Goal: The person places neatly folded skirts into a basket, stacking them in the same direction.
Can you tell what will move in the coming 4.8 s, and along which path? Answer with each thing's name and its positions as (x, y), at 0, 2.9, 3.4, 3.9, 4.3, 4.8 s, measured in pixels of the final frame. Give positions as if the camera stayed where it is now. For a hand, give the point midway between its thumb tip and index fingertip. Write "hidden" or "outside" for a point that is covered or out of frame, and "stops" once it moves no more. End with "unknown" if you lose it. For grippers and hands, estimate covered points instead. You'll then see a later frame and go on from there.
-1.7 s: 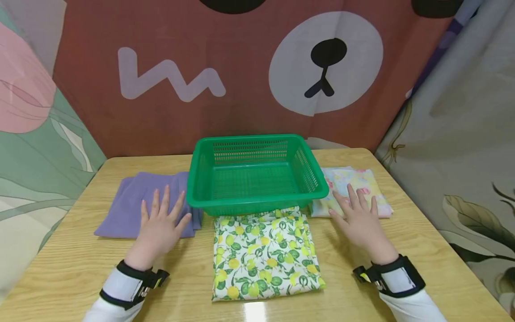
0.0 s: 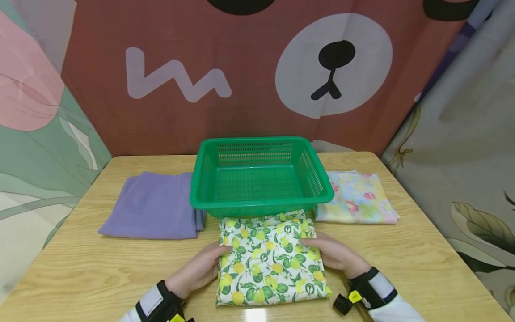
folded lemon-print skirt: (270, 259) (265, 227) (263, 183) (262, 164) (263, 170) (261, 174)
left hand: (239, 243) (231, 223) (222, 192) (224, 173) (232, 174) (236, 175)
right hand: (296, 238) (300, 208) (300, 175) (295, 156) (292, 163) (296, 169)

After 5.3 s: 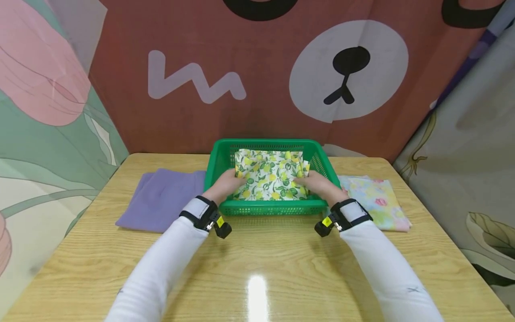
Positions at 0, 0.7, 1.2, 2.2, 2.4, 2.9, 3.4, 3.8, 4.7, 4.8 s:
left hand: (248, 177) (246, 182) (245, 178) (245, 176) (243, 177) (246, 192) (240, 204) (236, 215) (239, 233) (240, 240)
right hand: (301, 182) (294, 183) (296, 181) (299, 176) (303, 177) (310, 195) (315, 209) (325, 215) (325, 237) (323, 241)

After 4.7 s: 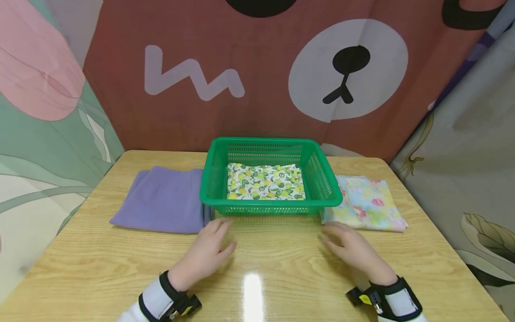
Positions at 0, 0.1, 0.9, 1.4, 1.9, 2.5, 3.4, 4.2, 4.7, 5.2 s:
folded purple skirt: (163, 199) (163, 199) (163, 199) (163, 199) (163, 199) (163, 200) (161, 206) (154, 226) (151, 242) (159, 252)
left hand: (236, 233) (237, 240) (237, 256) (219, 226) (195, 198) (187, 190) (184, 197) (176, 219) (173, 236) unknown
right hand: (322, 237) (320, 241) (318, 247) stops

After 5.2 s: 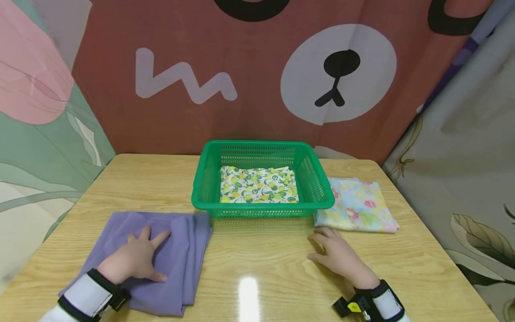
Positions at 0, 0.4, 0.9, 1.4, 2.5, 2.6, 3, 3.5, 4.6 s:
folded purple skirt: (150, 257) (158, 266) (180, 267) (206, 268) (237, 267) (240, 267) (250, 266) (257, 265) (256, 265)

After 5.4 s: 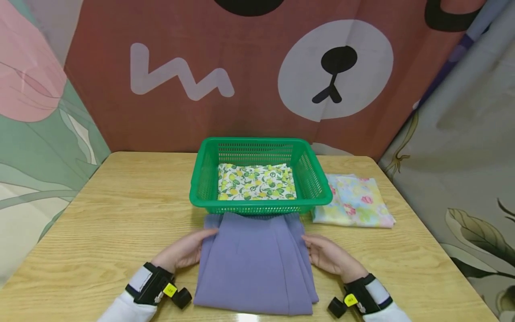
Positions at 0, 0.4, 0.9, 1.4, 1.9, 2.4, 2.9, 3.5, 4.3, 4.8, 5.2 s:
folded purple skirt: (255, 262) (260, 263) (263, 264) (263, 263) (263, 262) (261, 258) (260, 254) (261, 181) (260, 167) (257, 169) (256, 173)
left hand: (226, 233) (236, 239) (240, 241) (237, 240) (235, 236) (233, 235) (233, 232) (220, 174) (226, 163) (228, 162) (230, 166)
right hand: (303, 241) (291, 240) (291, 239) (293, 240) (294, 238) (298, 235) unknown

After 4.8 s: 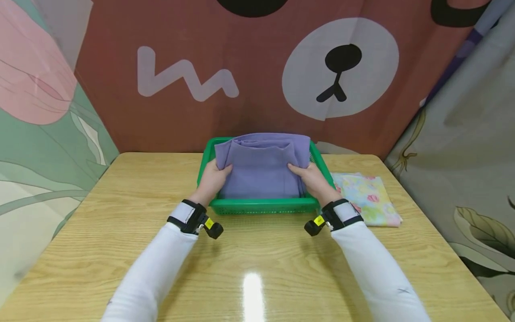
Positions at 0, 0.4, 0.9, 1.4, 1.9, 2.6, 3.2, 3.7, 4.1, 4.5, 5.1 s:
folded purple skirt: (262, 168) (261, 172) (259, 174) (258, 177) stops
left hand: (233, 162) (235, 166) (235, 173) (230, 171) (234, 169) (238, 176) (235, 164) (240, 183) (243, 207) (242, 221) (238, 238)
right hand: (291, 160) (288, 165) (286, 174) (289, 172) (291, 173) (282, 178) (291, 166) (288, 188) (291, 202) (302, 215) (309, 225)

